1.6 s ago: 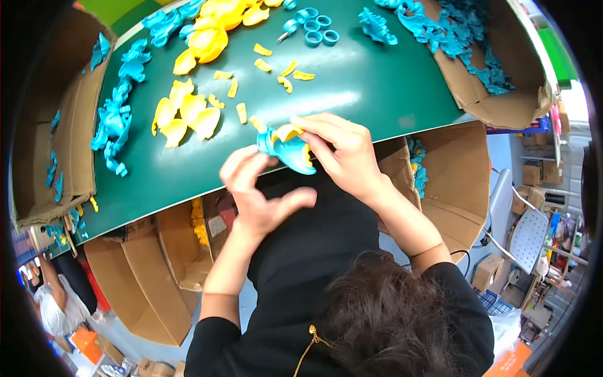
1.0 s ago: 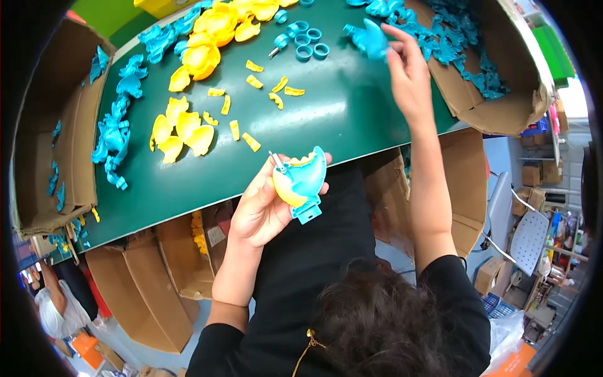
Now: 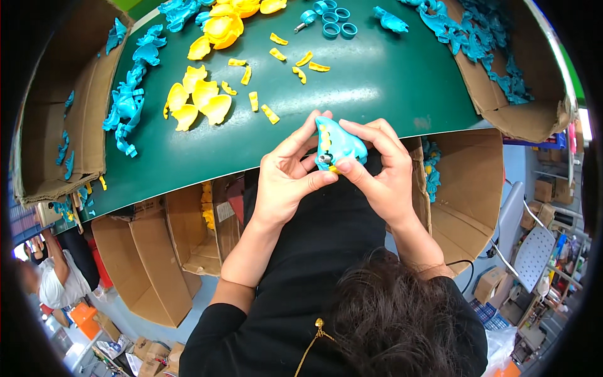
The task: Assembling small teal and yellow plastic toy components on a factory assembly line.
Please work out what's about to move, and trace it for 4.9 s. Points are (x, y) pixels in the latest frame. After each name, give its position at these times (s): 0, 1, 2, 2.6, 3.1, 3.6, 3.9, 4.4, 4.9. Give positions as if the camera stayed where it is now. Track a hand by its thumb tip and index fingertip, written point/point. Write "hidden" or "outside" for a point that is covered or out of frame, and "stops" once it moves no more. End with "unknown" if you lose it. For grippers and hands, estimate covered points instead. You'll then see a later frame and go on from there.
teal and yellow toy body with metal pin: (327, 153) (326, 154) (339, 14) (418, 50) hidden hidden hidden hidden hidden
teal toy cover shell: (345, 144) (329, 135) (343, 11) (423, 49) hidden hidden hidden hidden hidden
teal toy half shell: hidden hidden hidden hidden (180, 126) (279, 140) (277, 139) stops
yellow toy teeth strip: (270, 114) (270, 114) (270, 114) (270, 114) (270, 114) (306, 125) (287, 132) (291, 138) (291, 145)
small metal pin: (300, 27) (300, 27) (300, 27) (300, 27) (300, 27) (300, 27) (300, 27) (300, 27) (292, 116)
left hand: (336, 178)/(315, 111) (302, 162)/(308, 121) (316, 127)/(320, 119) (152, 124)/(137, 111) (202, 121)/(189, 125) (284, 166)/(281, 153) (286, 164)/(286, 150) (271, 167)/(278, 153) (289, 164)/(281, 149)
right hand: (334, 165)/(342, 124) (332, 182)/(343, 139) (336, 19)/(337, 2) (413, 49)/(417, 37) (309, 119)/(311, 105) (309, 130)/(312, 124) (297, 139)/(295, 128) (298, 81)/(298, 75) (301, 113)/(297, 108)

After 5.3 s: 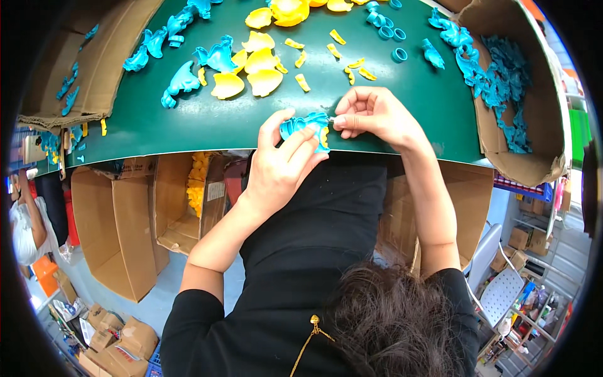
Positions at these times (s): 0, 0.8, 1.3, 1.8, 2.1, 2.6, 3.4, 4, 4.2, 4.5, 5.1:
teal toy half shell: (308, 129) (305, 129) (299, 133) (303, 132) (299, 131) (319, 140) (353, 152) (357, 136) (360, 137) (361, 139) (363, 144)
yellow toy teeth strip: (324, 137) (321, 137) (314, 144) (319, 144) (315, 147) (335, 150) (354, 132) (357, 127) (362, 128) (365, 130) hidden
small metal pin: (333, 120) (328, 121) (325, 125) hidden hidden hidden (331, 129) (348, 147) (352, 149) (353, 151) (354, 142)
yellow toy belly shell: (266, 82) (266, 82) (286, 80) (302, 117) (299, 116) (319, 123) (337, 161) (363, 160) (364, 162) (365, 164) (372, 159)
teal toy cover shell: (433, 55) (433, 55) (433, 55) (433, 55) (433, 55) (433, 55) (431, 89) (386, 139) (380, 143) (383, 144) (367, 137)
left hand: (317, 155)/(313, 139) (314, 157)/(310, 141) (297, 155)/(300, 151) (300, 152)/(304, 149) (296, 154)/(301, 150) (299, 178)/(291, 138) (321, 141)/(349, 123) (362, 171)/(352, 102) (364, 173)/(354, 102) (365, 175)/(357, 103) (359, 154)/(359, 106)
right hand: (335, 121)/(336, 115) (329, 121)/(340, 106) (296, 75)/(298, 64) (316, 114)/(316, 108) (313, 118)/(313, 113) (330, 130)/(326, 115) (440, 86)/(439, 82) (376, 159)/(386, 114) unknown

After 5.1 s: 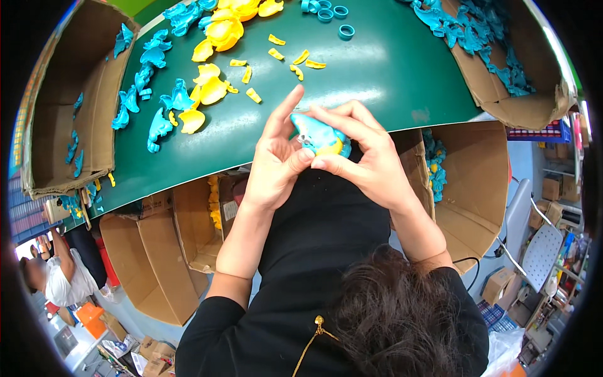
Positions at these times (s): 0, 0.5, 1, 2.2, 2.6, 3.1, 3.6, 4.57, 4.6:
teal toy half shell: (318, 138) (321, 131) (350, 20) hidden hidden hidden hidden hidden hidden
small metal pin: (303, 139) (290, 117) hidden hidden hidden hidden hidden hidden hidden
yellow toy belly shell: (329, 150) (329, 128) hidden hidden hidden hidden hidden hidden hidden
teal toy cover shell: (320, 129) (319, 114) (347, 27) hidden hidden hidden hidden hidden hidden
teal toy half shell: (178, 97) (178, 97) (178, 97) (178, 97) (216, 111) (272, 134) (259, 137) (271, 130) (272, 130)
yellow toy teeth strip: (253, 95) (253, 95) (253, 95) (253, 95) (256, 96) (273, 126) (269, 135) (280, 137) (281, 138)
left hand: (311, 150)/(307, 101) (283, 129)/(294, 105) (288, 99)/(297, 86) (170, 112)/(174, 98) (210, 128)/(204, 124) (273, 157)/(272, 143) (260, 162)/(263, 148) (275, 147)/(270, 138) (275, 147)/(269, 139)
right hand: (314, 170)/(311, 115) (331, 154)/(336, 109) (347, 35)/(349, 8) (472, 133)/(475, 133) (267, 100)/(264, 85) (288, 129)/(283, 123) (276, 82)/(283, 77) outside outside

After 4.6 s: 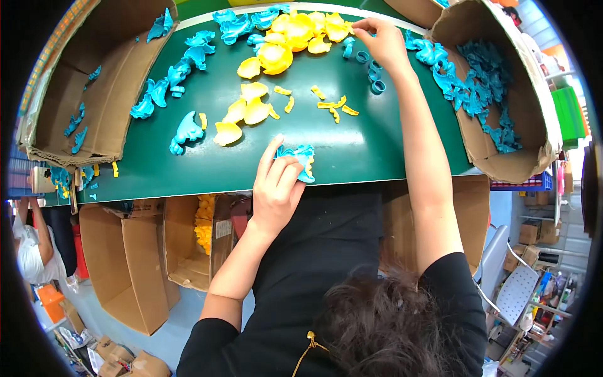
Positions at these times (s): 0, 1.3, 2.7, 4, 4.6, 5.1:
teal toy half shell: (300, 161) (308, 176) (310, 163) (311, 169) stops
yellow toy teeth strip: (309, 170) (316, 180) (321, 173) (323, 180) stops
left hand: (297, 176)/(298, 169) (310, 191)/(307, 182) (305, 179)/(312, 169) (303, 191)/(313, 173) (308, 188)/(315, 173) (308, 188)/(314, 172)
right hand: (350, 31)/(351, 25) outside (313, 56)/(315, 54) (337, 158)/(334, 161) (335, 161)/(334, 162) (333, 162)/(336, 162)

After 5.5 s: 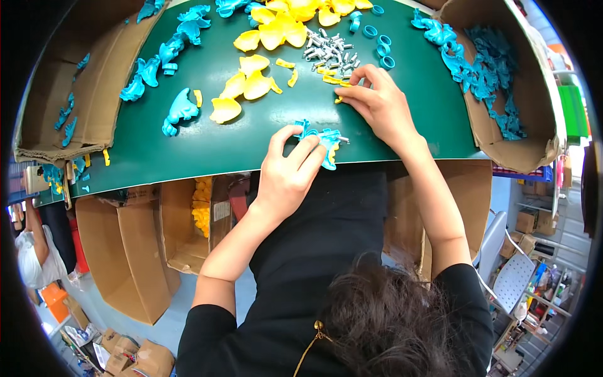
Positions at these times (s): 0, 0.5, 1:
yellow toy teeth strip: (339, 99) (326, 130) (332, 79)
right hand: (350, 99)/(346, 91) (337, 135)/(336, 128) (338, 86)/(334, 73)

